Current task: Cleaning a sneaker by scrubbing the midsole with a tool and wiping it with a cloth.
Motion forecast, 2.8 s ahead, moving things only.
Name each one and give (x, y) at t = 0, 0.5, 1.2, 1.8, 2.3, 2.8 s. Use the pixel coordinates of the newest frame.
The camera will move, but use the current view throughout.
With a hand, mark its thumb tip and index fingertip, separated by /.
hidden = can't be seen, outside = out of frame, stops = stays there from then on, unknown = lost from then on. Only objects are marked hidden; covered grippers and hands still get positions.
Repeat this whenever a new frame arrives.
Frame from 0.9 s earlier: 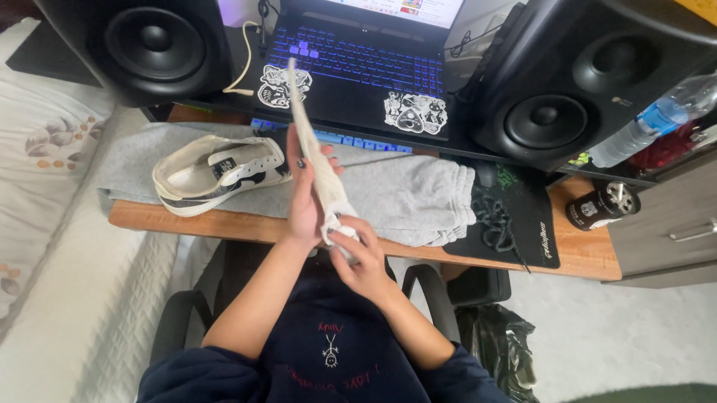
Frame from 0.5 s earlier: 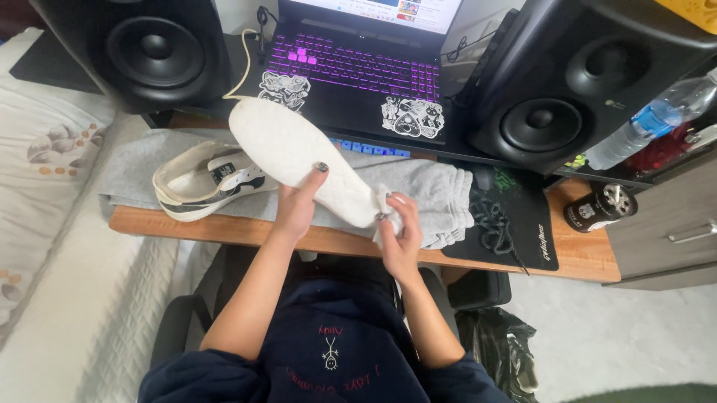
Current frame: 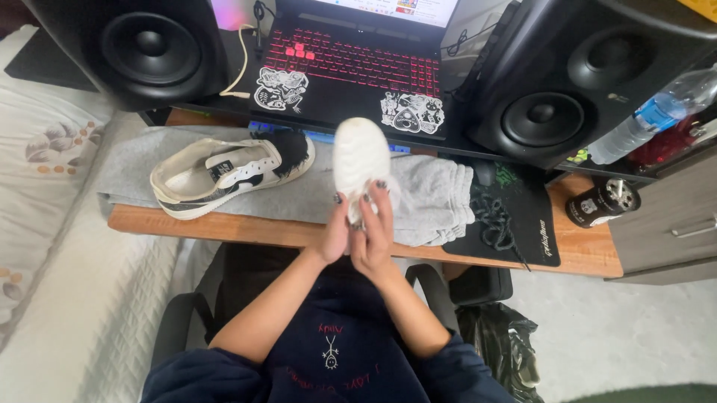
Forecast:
white shoe insole: (360, 174) (344, 188) (374, 203) (347, 192) (293, 172) (310, 166)
white wiping cloth: (384, 196) (369, 170) (399, 145) (364, 186) (335, 241) (361, 240)
left hand: (352, 180)/(380, 175) (341, 178)/(369, 170) (375, 206)/(388, 174) (330, 166)/(353, 156) (276, 173)/(292, 126) (326, 205)/(275, 151)
right hand: (358, 220)/(359, 198) (358, 205)/(349, 182) (391, 183)/(393, 160) (346, 209)/(343, 178) (327, 246)/(336, 205) (365, 228)/(365, 210)

